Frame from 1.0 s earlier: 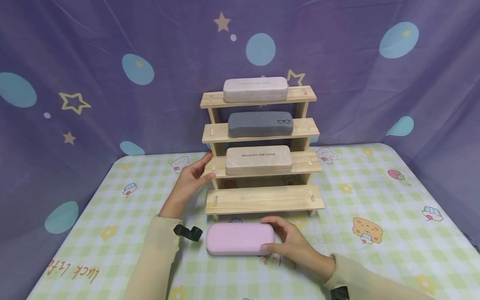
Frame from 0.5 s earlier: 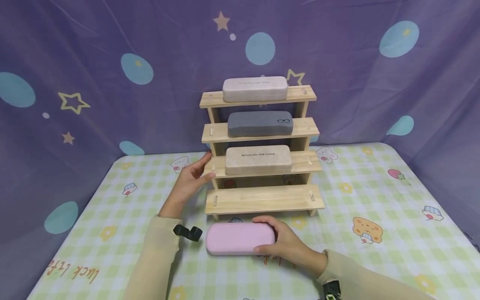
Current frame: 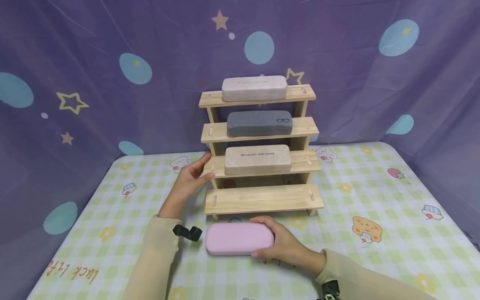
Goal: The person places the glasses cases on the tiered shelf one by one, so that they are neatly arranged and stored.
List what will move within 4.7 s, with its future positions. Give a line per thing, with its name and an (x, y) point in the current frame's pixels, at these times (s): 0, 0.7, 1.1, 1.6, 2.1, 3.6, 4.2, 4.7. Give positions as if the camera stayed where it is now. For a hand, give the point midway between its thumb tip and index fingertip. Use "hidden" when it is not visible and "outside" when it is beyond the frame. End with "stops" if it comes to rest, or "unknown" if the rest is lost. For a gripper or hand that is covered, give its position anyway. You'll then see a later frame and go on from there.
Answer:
pink glasses case: (239, 238) (239, 238) (240, 239) (246, 243) (253, 241) (263, 199) stops
right hand: (245, 237) (246, 237) (247, 236) (252, 239) (260, 237) (269, 197) stops

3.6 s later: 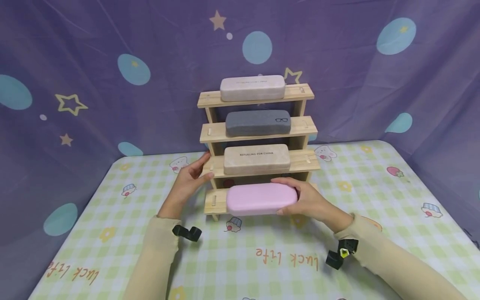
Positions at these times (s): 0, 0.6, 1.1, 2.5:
right hand: (269, 196) (267, 196) (266, 195) (281, 198)

